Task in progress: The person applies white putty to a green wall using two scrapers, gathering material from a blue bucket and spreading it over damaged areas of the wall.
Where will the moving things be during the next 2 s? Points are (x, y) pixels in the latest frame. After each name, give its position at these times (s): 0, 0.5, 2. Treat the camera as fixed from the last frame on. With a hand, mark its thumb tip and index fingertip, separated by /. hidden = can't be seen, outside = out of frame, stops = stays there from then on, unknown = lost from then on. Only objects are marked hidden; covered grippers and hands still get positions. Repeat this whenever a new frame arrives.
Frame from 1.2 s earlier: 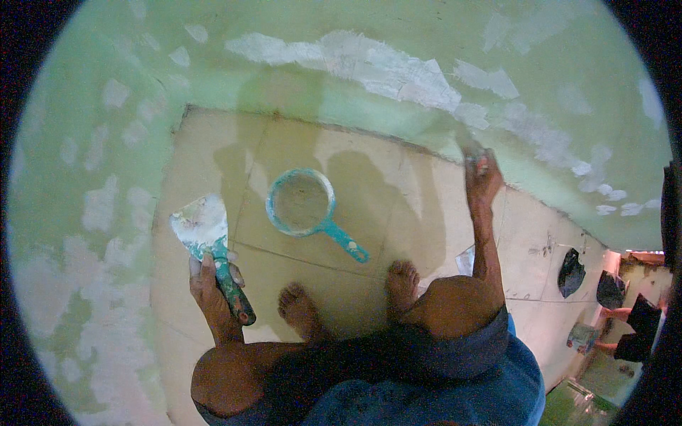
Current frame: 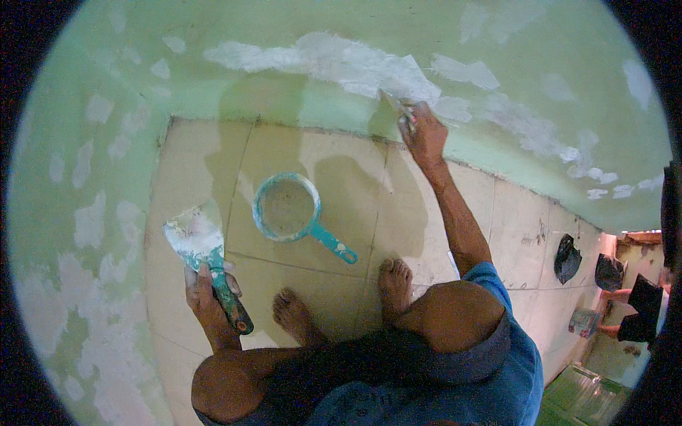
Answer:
wide scraper with teal and black handle: (208, 259) (241, 228) (277, 250)
small scraper with orange-marked handle: (403, 110) (486, 148) (492, 120)
left hand: (203, 266)/(209, 260) (230, 243)/(238, 238) (266, 263)/(273, 262)
right hand: (406, 124)/(409, 111) (476, 152)/(483, 149) (488, 128)/(495, 125)

